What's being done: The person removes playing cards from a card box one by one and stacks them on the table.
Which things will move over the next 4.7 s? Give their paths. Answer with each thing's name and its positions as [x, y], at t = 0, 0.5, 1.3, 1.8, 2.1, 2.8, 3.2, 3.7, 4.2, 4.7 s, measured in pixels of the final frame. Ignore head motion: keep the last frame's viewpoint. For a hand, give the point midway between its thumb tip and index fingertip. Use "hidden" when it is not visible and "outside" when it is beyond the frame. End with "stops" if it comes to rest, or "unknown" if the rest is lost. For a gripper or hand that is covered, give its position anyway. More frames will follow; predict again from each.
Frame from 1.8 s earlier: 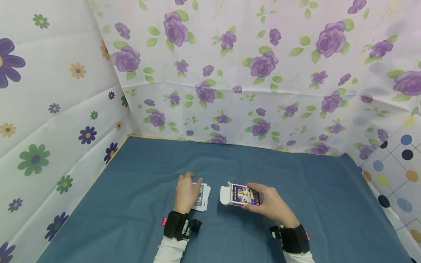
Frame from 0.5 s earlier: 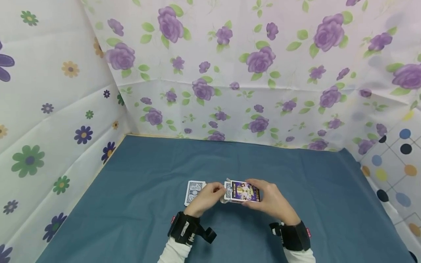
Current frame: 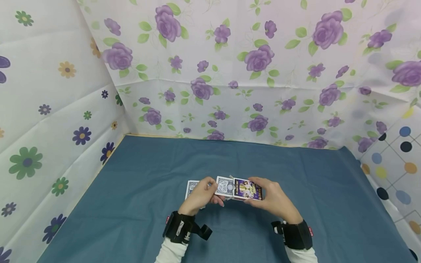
blue-backed playing card: [225, 186] [218, 180] [195, 187] [192, 191] [192, 192] stops
left hand: [216, 184] [204, 178] [188, 176] [184, 179] [185, 179] [187, 181] [186, 180] [214, 180] [227, 190] [224, 189]

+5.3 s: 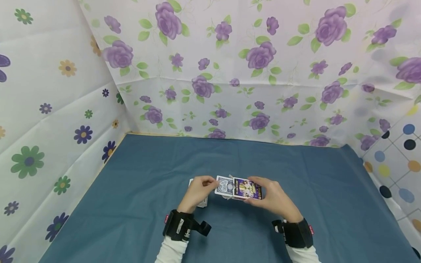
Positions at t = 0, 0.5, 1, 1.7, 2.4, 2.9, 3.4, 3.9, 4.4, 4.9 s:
blue-backed playing card: [224, 186] [223, 185] [222, 183] [204, 191] [191, 193] [192, 194] stops
left hand: [217, 182] [213, 178] [208, 176] [196, 173] [186, 177] [187, 177] [189, 178] [189, 180] [189, 174] [227, 189]

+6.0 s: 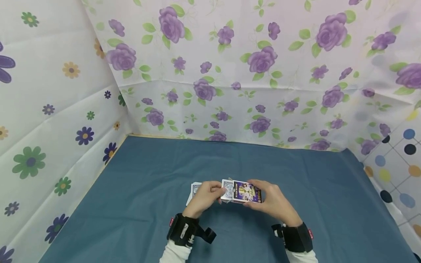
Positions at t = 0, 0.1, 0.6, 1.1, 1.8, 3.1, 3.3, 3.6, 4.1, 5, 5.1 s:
blue-backed playing card: [228, 189] [227, 189] [217, 179] [198, 187] [197, 194] stops
left hand: [223, 187] [221, 184] [204, 176] [191, 174] [191, 180] [224, 188] [229, 191] [226, 191] [227, 198] [222, 193] [219, 191]

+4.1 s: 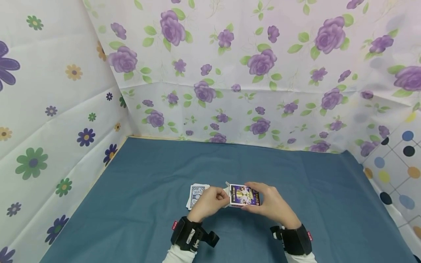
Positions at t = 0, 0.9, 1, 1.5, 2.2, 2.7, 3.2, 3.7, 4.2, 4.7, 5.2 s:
blue-backed playing card: hidden [227, 193] [225, 193] [220, 190] [194, 193] [195, 197] [199, 195] [201, 197] [200, 194] stops
left hand: [226, 200] [222, 194] [219, 192] [206, 184] [184, 182] [186, 181] [189, 181] [190, 183] [196, 176] [227, 191] [225, 194]

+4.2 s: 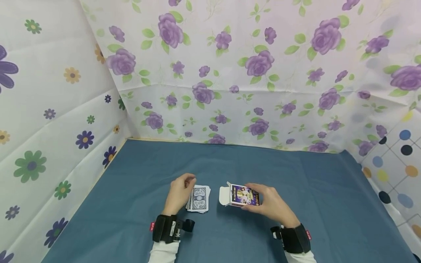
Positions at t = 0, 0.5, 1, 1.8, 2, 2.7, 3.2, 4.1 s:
blue-backed playing card: hidden hidden hidden [225, 196] [225, 194] [227, 193] [220, 190] [193, 194]
left hand: [195, 177] [226, 192] [224, 195] [224, 196] [223, 194] [223, 194] [212, 190] [187, 180]

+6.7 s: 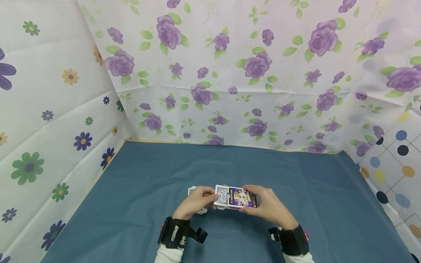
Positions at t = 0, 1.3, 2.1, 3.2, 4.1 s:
blue-backed playing card: [222, 196] [194, 197] [195, 198] [194, 196] hidden
left hand: [216, 197] [186, 186] [187, 189] [222, 200] [211, 196]

